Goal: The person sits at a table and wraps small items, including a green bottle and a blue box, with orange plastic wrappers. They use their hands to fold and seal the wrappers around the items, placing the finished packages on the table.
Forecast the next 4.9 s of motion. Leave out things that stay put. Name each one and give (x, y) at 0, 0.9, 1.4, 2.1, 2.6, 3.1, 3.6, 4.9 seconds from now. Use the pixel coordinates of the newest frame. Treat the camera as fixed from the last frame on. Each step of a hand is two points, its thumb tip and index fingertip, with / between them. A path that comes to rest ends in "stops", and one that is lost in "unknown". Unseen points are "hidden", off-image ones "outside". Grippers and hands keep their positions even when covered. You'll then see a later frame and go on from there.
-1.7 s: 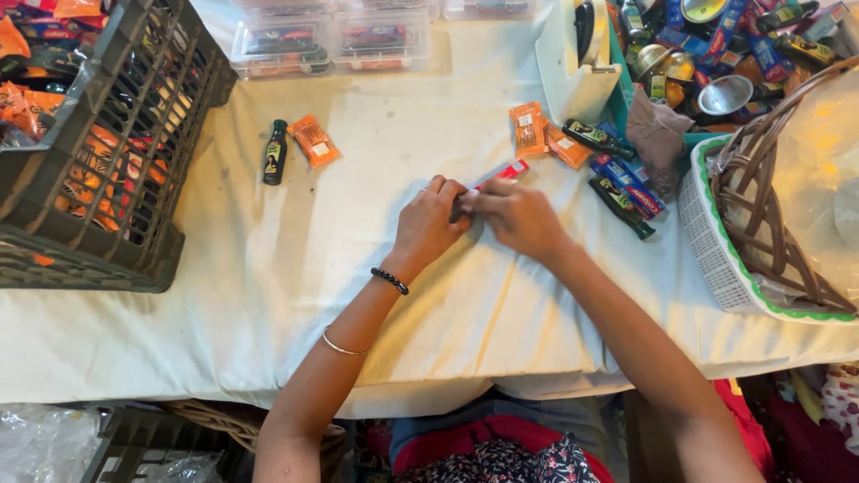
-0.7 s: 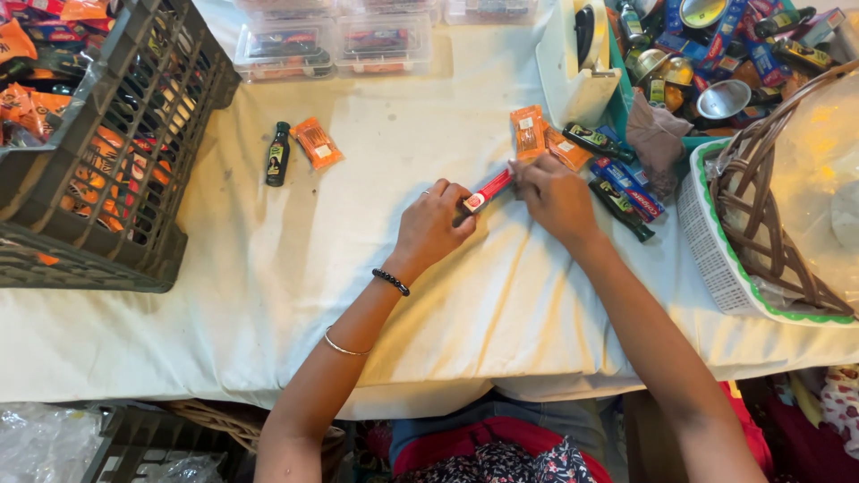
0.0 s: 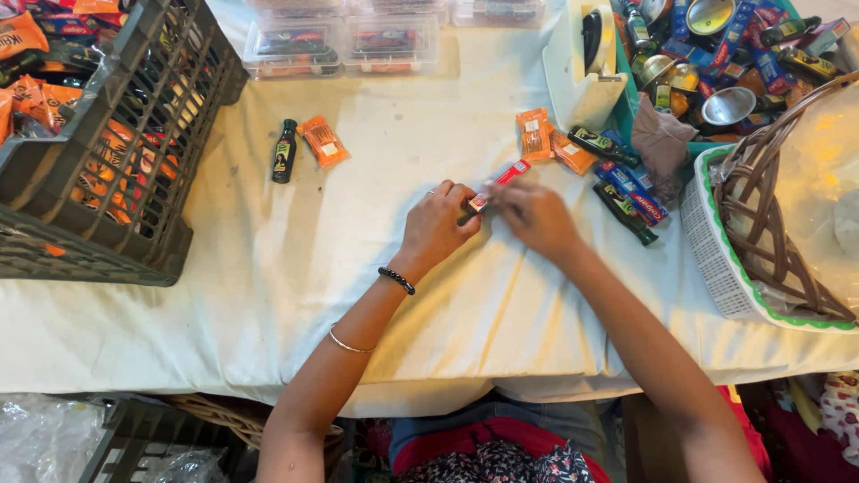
red and blue Colgate toothpaste box: (498, 184) (494, 187) (498, 183) (489, 195) (499, 183) (501, 185) (482, 198) (472, 198)
small brown wiping cloth: hidden (500, 202) hidden hidden hidden hidden (487, 173) hidden
left hand: (477, 218)/(470, 201) (477, 217)/(470, 198) (474, 222)/(469, 196) (474, 217)/(470, 197) (475, 217)/(471, 195) (468, 209)/(471, 187) (470, 213)/(476, 189) (474, 211)/(446, 150)
right hand: (502, 201)/(491, 190) (501, 197)/(498, 195) (489, 210)/(477, 201) (499, 192)/(497, 184) (488, 199)/(482, 185) (482, 206)/(481, 183) (497, 197)/(491, 177) (487, 211)/(471, 186)

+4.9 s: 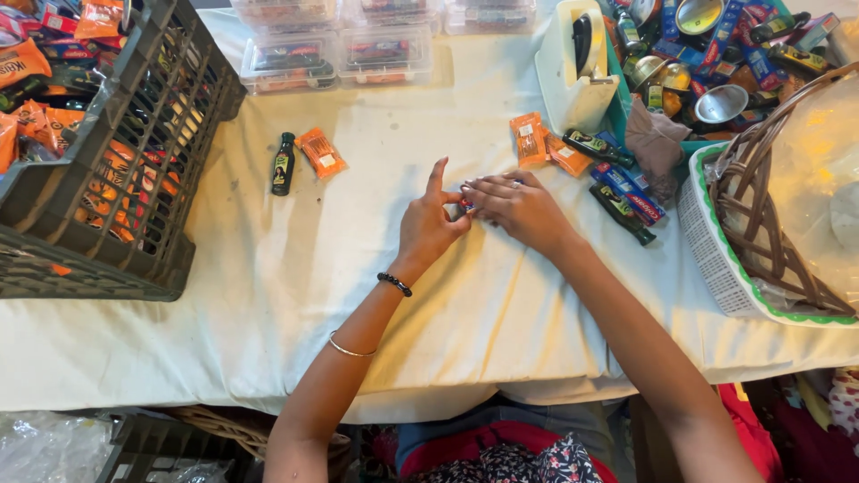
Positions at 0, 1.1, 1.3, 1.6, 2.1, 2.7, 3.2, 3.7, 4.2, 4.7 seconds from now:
red and blue Colgate toothpaste box: (468, 203) (483, 170) (486, 200) (472, 180) (472, 207) (472, 196) (470, 183) (495, 181) (484, 191) (479, 193)
small brown wiping cloth: hidden (536, 171) (527, 181) (515, 194) (484, 219) (494, 212) (508, 198) (531, 178) (516, 188) hidden
left hand: (471, 215)/(442, 156) (449, 188)/(466, 166) (465, 206)/(488, 184) (431, 187)/(443, 160) (469, 190)/(468, 195) (456, 195)/(460, 175) (437, 179)/(433, 166) (479, 206)/(475, 180) (467, 200)/(462, 191) (450, 186)/(450, 189)
right hand: (483, 215)/(466, 191) (530, 176)/(531, 143) (474, 218)/(485, 175) (493, 200)/(510, 180) (470, 229)/(467, 178) (472, 219)/(491, 197) (482, 209)/(495, 185) (510, 181)/(528, 141) (493, 194)/(520, 138) (507, 196)/(496, 170)

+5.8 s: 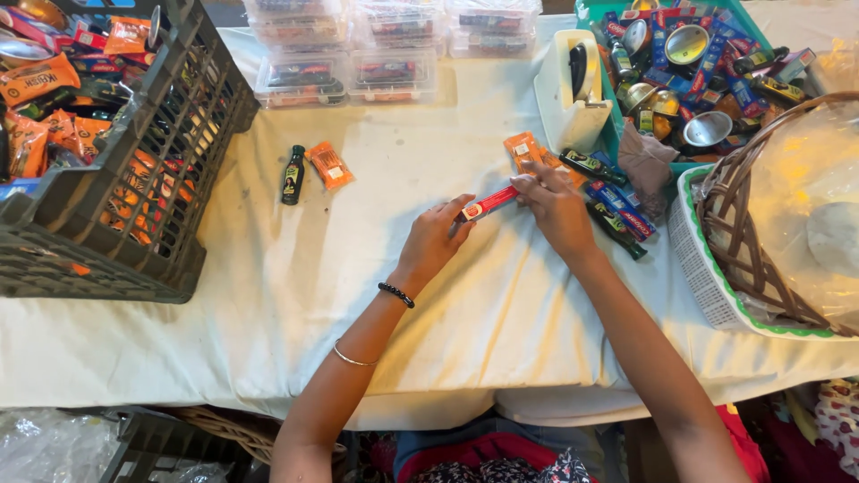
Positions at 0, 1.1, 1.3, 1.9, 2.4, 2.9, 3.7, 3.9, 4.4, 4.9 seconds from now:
red and blue Colgate toothpaste box: (490, 203) (471, 212) (474, 212) (473, 215) (489, 206) (475, 221) (467, 207) (482, 202) stops
small brown wiping cloth: hidden hidden hidden hidden hidden hidden (480, 224) (500, 217) (491, 213) (495, 222)
left hand: (472, 224)/(472, 195) (467, 227)/(467, 205) (466, 225)/(466, 207) (470, 227)/(471, 208) (469, 227)/(469, 208) (475, 232)/(476, 216) (465, 216)/(465, 199) (468, 213)/(465, 194) (471, 222)/(471, 200) (473, 220)/(472, 199)
right hand: (520, 199)/(513, 180) (487, 229)/(475, 209) (492, 222)/(482, 203) (495, 217)/(485, 195) (515, 202)/(507, 187) (485, 229)/(474, 202) (489, 224)/(470, 193) (522, 212)/(497, 185) (504, 213)/(490, 187) (511, 218)/(490, 190)

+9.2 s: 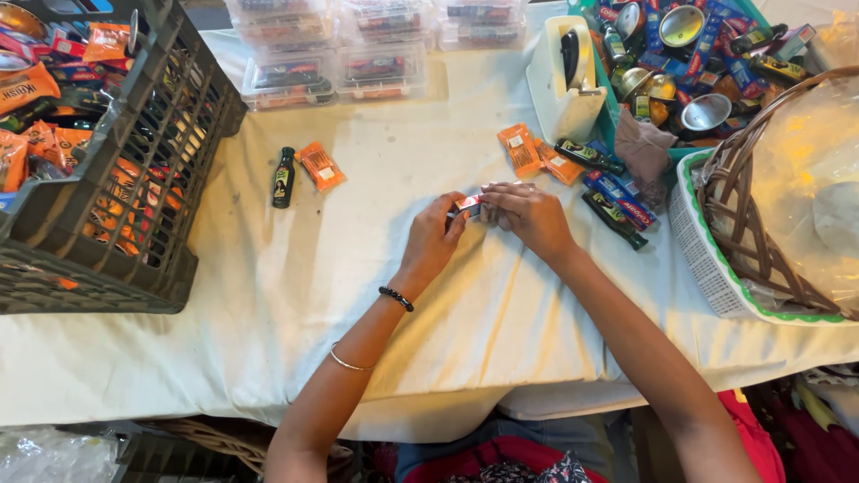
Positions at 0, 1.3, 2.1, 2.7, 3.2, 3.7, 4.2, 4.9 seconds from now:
red and blue Colgate toothpaste box: (471, 203) (490, 198) (477, 201) (472, 206) (467, 209) (497, 189) (484, 199) (484, 197)
small brown wiping cloth: (490, 215) hidden (500, 207) hidden hidden hidden (513, 199) (510, 205)
right hand: (504, 215)/(483, 195) (477, 228)/(462, 203) (500, 205)/(487, 180) (488, 210)/(473, 184) (491, 215)/(465, 185) (484, 219)/(467, 194) (515, 192)/(506, 165) (520, 193)/(506, 173)

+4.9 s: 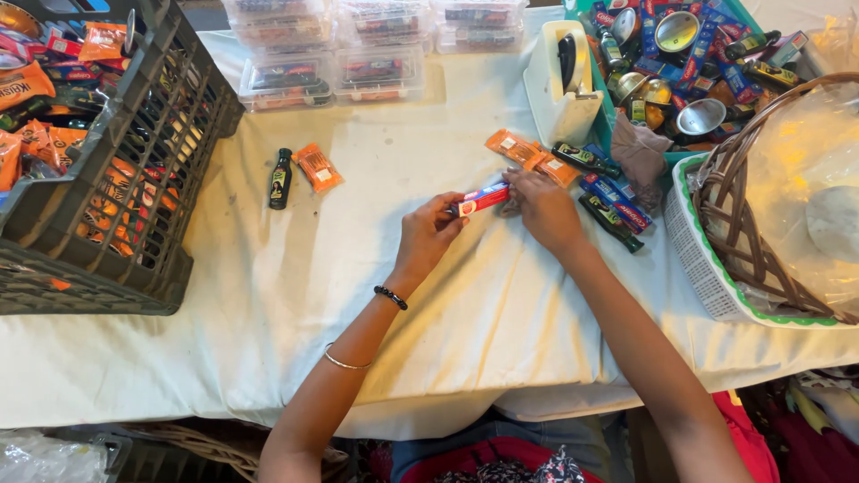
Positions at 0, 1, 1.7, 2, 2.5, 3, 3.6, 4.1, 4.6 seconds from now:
left hand: (464, 219)/(460, 194) (456, 223)/(456, 168) stops
right hand: (518, 195)/(505, 175) (483, 216)/(470, 200) (496, 196)/(488, 186) (495, 199)/(491, 188) (509, 186)/(504, 177) (507, 186)/(504, 178) (495, 197)/(487, 186) (465, 223)/(454, 213) (486, 206)/(486, 203)

